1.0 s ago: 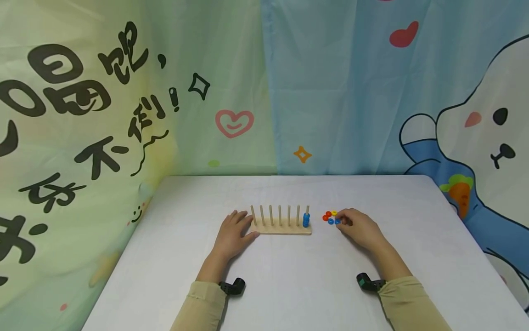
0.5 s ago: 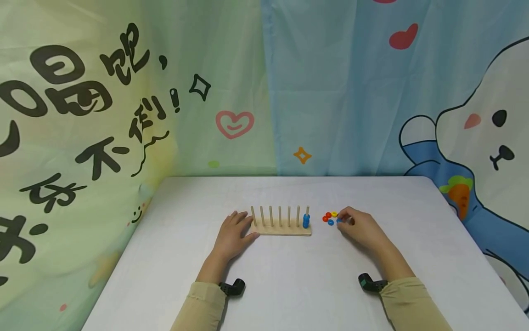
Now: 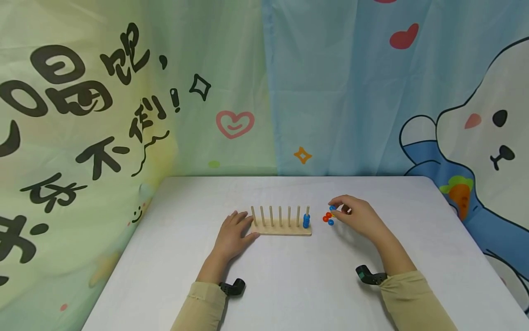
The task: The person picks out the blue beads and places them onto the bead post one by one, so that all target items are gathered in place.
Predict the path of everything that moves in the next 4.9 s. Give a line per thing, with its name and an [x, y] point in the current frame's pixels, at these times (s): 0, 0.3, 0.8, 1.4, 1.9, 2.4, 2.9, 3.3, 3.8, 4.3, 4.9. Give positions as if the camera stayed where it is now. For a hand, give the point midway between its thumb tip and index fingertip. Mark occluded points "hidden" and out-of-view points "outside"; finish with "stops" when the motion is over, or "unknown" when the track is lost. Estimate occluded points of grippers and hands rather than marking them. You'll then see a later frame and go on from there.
blue bead: [332, 208] [323, 203] [308, 205] [306, 212] stops
blue bead: [331, 222] [331, 222] [331, 222] [331, 222] [331, 222] [331, 222] [331, 222] [331, 222] [331, 223] [332, 222] [325, 209]
right hand: [334, 208] [324, 204] [311, 206] [310, 211] [310, 214] [327, 214] [338, 219] [337, 221] [336, 221] [334, 221] [329, 209]

